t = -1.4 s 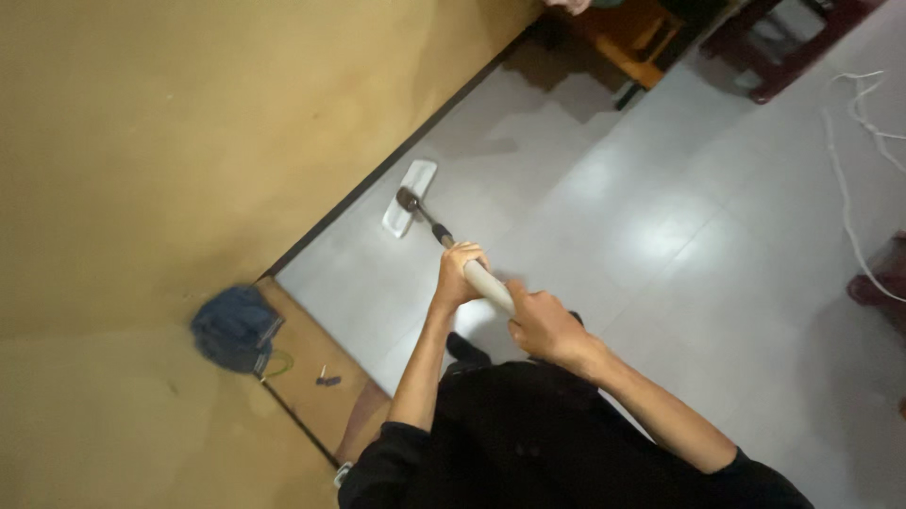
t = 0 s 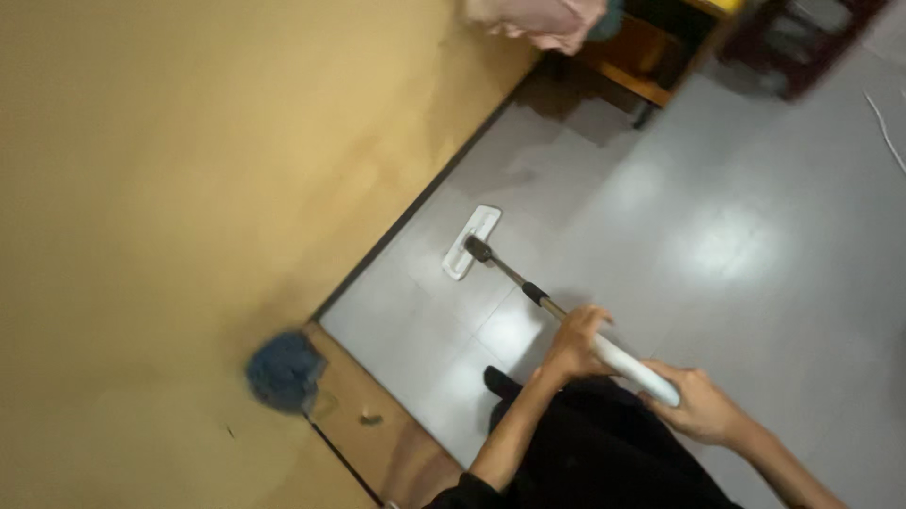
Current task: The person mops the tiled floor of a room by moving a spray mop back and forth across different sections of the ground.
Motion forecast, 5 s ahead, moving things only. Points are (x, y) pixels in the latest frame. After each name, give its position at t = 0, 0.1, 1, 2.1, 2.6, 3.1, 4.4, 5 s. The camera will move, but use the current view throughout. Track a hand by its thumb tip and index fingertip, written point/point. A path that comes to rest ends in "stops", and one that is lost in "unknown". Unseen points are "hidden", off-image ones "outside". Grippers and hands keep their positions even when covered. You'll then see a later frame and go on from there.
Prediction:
spray mop with white flat head and white handle: (534, 293) (535, 285) (515, 311) (523, 335) (497, 349) (489, 343) (540, 420) outside
left hand: (622, 373)/(611, 324) (605, 348)/(571, 300) (614, 366)/(605, 370) (609, 434)/(598, 415) (547, 345)/(545, 325) (537, 311)/(524, 327) (621, 440)/(599, 439) outside
right hand: (643, 395)/(630, 365) (641, 381)/(628, 352) (665, 323)/(631, 302) (662, 363)/(633, 337) unknown

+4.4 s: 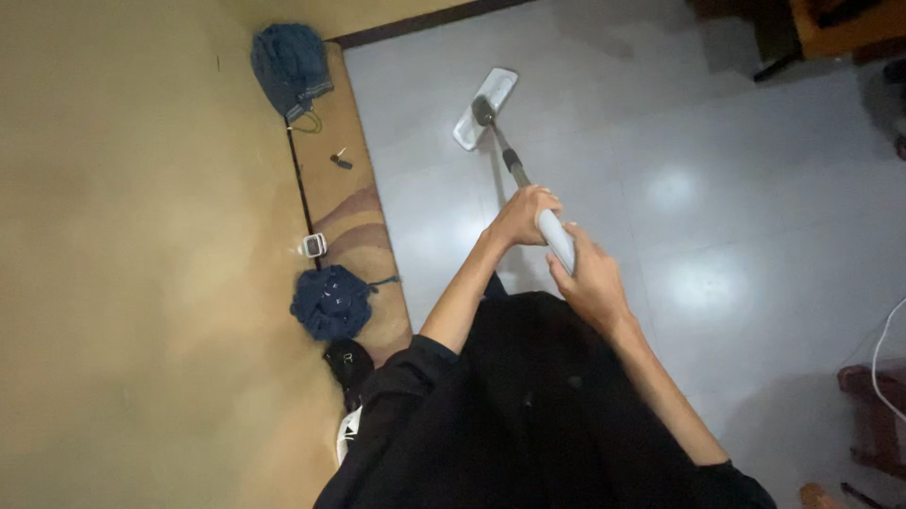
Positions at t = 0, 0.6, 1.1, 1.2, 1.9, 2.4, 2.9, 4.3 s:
spray mop with white flat head and white handle: (512, 161) (515, 337) (486, 496) outside outside outside outside outside
left hand: (561, 234)/(544, 222) (582, 410)/(560, 399) outside outside outside outside outside outside
right hand: (550, 255)/(568, 224) (569, 461)/(579, 416) outside outside outside outside outside outside

